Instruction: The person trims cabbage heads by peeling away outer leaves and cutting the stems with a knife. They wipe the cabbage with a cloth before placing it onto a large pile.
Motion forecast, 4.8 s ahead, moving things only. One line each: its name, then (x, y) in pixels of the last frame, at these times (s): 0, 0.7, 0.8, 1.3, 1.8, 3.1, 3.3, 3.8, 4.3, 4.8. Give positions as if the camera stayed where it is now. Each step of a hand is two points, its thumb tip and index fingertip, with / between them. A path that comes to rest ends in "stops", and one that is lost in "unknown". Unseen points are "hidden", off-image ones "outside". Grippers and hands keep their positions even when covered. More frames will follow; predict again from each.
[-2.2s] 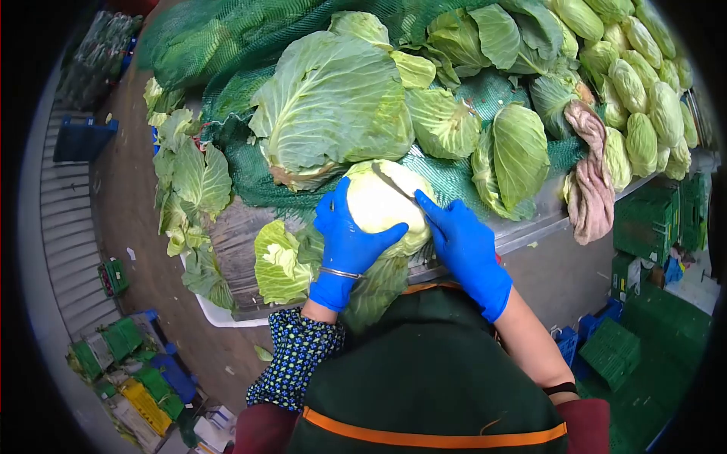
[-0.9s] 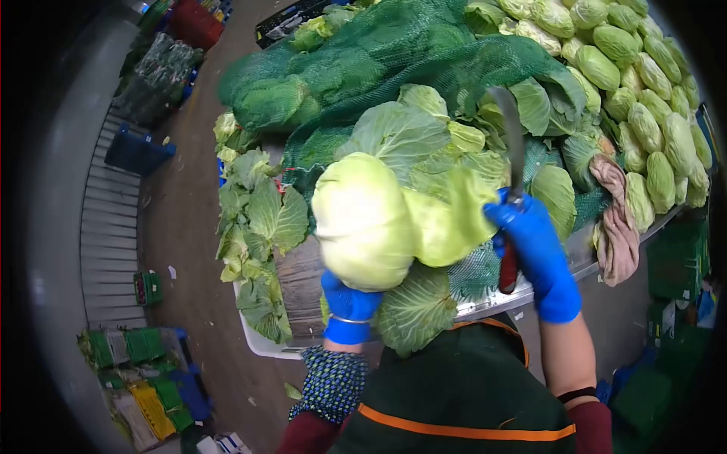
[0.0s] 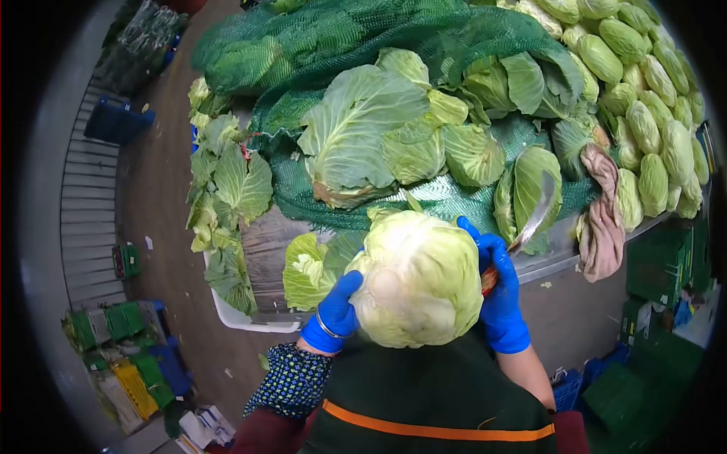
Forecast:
red-handled knife: (513, 247) (435, 264) (434, 266) (430, 251) (459, 219) (579, 174) (499, 195) (574, 268) (604, 306) (618, 327)
pale cabbage head: (417, 279) (411, 255) (412, 255) (409, 254) (405, 253) (316, 211) (412, 237) (460, 298) (545, 308) (639, 292)
curled pale cabbage leaves: hidden hidden hidden hidden (438, 242) (516, 136) (529, 142) stops
left hand: (358, 273)/(373, 248) (418, 280)/(370, 223) (418, 280)/(374, 224) unknown
right hand: (500, 250)/(475, 237) (453, 291)/(447, 265) (454, 294)/(445, 269) (448, 278)/(438, 251) (442, 221)/(457, 205) (552, 166)/(552, 151) (521, 209)/(465, 194) (533, 266)/(489, 231) (577, 304)/(550, 272) (652, 303)/(646, 284)

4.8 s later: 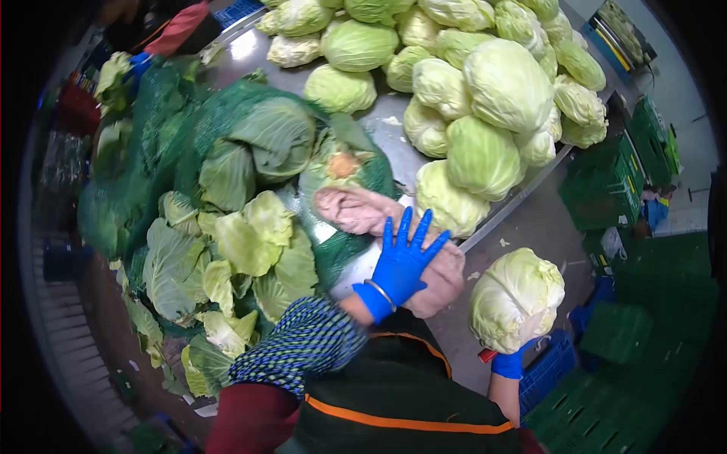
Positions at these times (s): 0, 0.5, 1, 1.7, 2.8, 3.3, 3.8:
red-handled knife: (488, 354) (489, 324) (470, 339) hidden (623, 41) outside hidden
pale cabbage head: (516, 300) (508, 262) (491, 260) hidden (602, 16) outside hidden
pink cloth: (392, 233) (407, 234) (418, 210) (534, 231) (528, 7) (537, 3) outside
left hand: (427, 279)/(447, 235) (342, 186)/(362, 190) (427, 195)/(423, 165) (526, 301)/(547, 207) outside outside outside
right hand: (545, 306)/(528, 282) (536, 261)/(523, 242) (522, 248)/(495, 219) (528, 267)/(509, 238) (625, 30)/(616, 26) outside outside

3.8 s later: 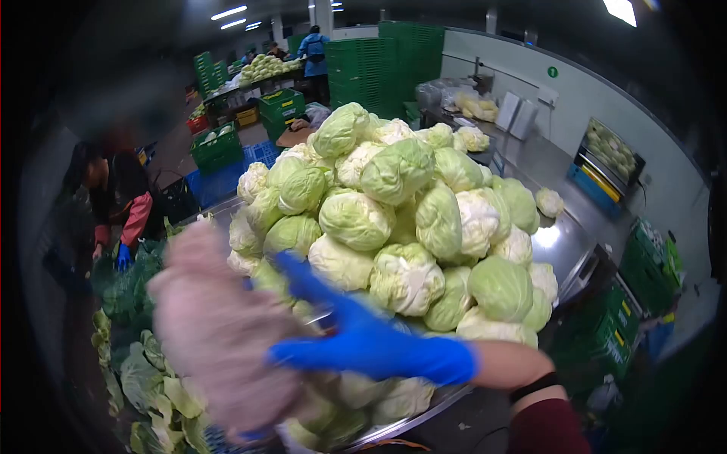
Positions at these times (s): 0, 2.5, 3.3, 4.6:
pink cloth: (222, 329) hidden (311, 222) outside

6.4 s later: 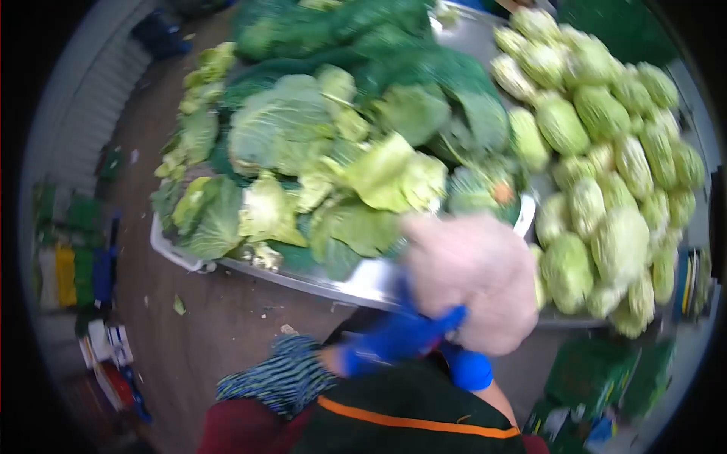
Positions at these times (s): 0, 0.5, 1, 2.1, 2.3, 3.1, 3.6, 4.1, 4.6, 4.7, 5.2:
red-handled knife: hidden (484, 317) (417, 244) (439, 138) (420, 128) (349, 248) (418, 286) (439, 287) (503, 236) (501, 229) (360, 88)
cabbage head with brown stem: (409, 113) (409, 113) (409, 113) (397, 112) (386, 113) (307, 155) (358, 162) (390, 175) (394, 193) (391, 191) (253, 171)
pink cloth: (471, 278) (473, 286) (414, 280) (426, 285) stops
yellow-green cabbage leaf: (193, 204) (193, 204) (187, 165) hidden hidden hidden hidden hidden hidden hidden hidden
dark green veined cabbage leaf: (216, 221) (216, 221) (212, 137) hidden hidden (197, 131) stops
green outer leaf with brown base: hidden hidden hidden hidden hidden hidden hidden hidden (461, 220) (456, 216) (331, 127)
left hand: (465, 302)/(444, 257) (354, 272)/(363, 248) (164, 179)/(165, 173) (395, 100)/(386, 81) (377, 102)/(378, 83) (291, 146)/(293, 111) (323, 138)/(343, 113) (356, 144)/(370, 128) (358, 245)/(372, 231) (346, 240)/(356, 222) (220, 228)/(223, 213)
right hand: (497, 309)/(480, 286) (490, 290)/(504, 272) (402, 248)/(419, 232) (428, 125)/(439, 128) (404, 117)/(423, 121) (334, 250)/(346, 240) (400, 273)/(421, 253) (431, 269)/(441, 267) (489, 224)/(494, 225) (484, 213)/(489, 213) (335, 90)/(342, 88)

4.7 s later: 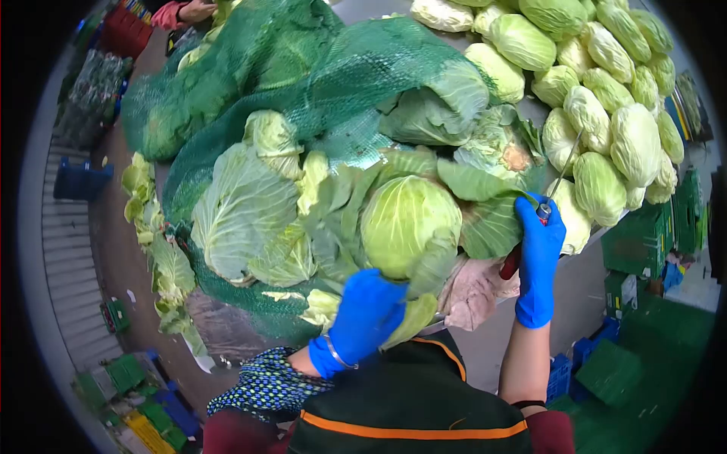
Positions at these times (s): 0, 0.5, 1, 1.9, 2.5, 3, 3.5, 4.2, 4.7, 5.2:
red-handled knife: (544, 210) (331, 174) (253, 277) (426, 258) (304, 350) (311, 325) (314, 359) (392, 154) (332, 326) (326, 289)
cabbage head with brown stem: (410, 225) (260, 304) (255, 326) (283, 287) (274, 285) (282, 267) (282, 312) (298, 288) (299, 269) (298, 272)
green outer leaf with brown base: (486, 210) (293, 226) (252, 296) (381, 233) stops
round green outer leaf: hidden hidden hidden hidden hidden hidden (263, 353) (358, 179) (328, 173) (328, 173)
left hand: (401, 308)/(402, 289) (273, 367)/(263, 350) (233, 321)/(217, 285) (271, 310)/(244, 289) (255, 330)/(233, 298) (262, 304)/(243, 278) (258, 319)/(256, 292) (282, 305)/(264, 289) (314, 290)/(257, 276) (313, 288)/(259, 278)
right hand: (521, 202)/(523, 196) (296, 191)/(299, 178) (237, 293)/(236, 275) (407, 258)/(416, 246) (300, 354)/(302, 319) (319, 322)/(294, 302) (305, 372)/(271, 363) (376, 169)/(385, 161) (327, 346)/(321, 301) (339, 308)/(339, 292)

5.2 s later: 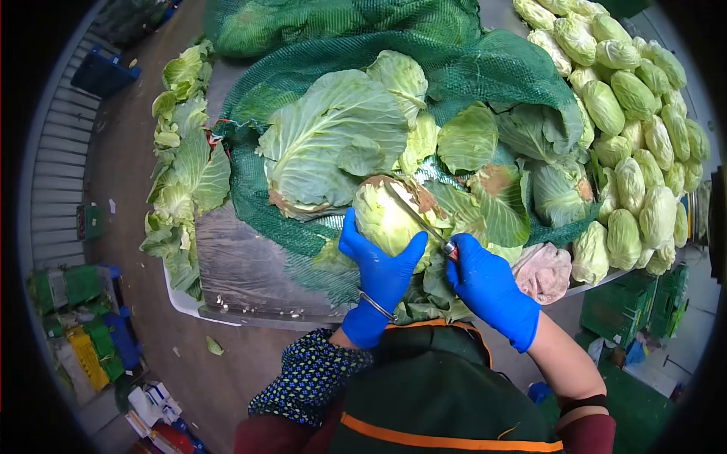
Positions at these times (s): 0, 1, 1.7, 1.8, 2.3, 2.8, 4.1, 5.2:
red-handled knife: (443, 242) (474, 220) (417, 304) (411, 285) (409, 292) (402, 289) (424, 268) (455, 243)
cabbage head with brown stem: (395, 219) (384, 216) (363, 248) (362, 249) (338, 256) (335, 269) (333, 245) (321, 274)
cut cabbage stem end with leaves: hidden (462, 192) (420, 208) stops
left hand: (421, 238)/(353, 211) (385, 238)/(348, 204) (353, 261)/(332, 228) (353, 266)/(330, 233) (349, 293)/(289, 253) (341, 298)/(295, 264) (343, 261)/(299, 247) (273, 303)/(287, 263)
right hand: (451, 264)/(456, 247) (469, 234)/(477, 228) (421, 320)/(421, 288) (422, 318)/(423, 287) (428, 318)/(420, 293) (420, 316)/(411, 292) (434, 252)/(438, 226) (425, 261)/(432, 231)

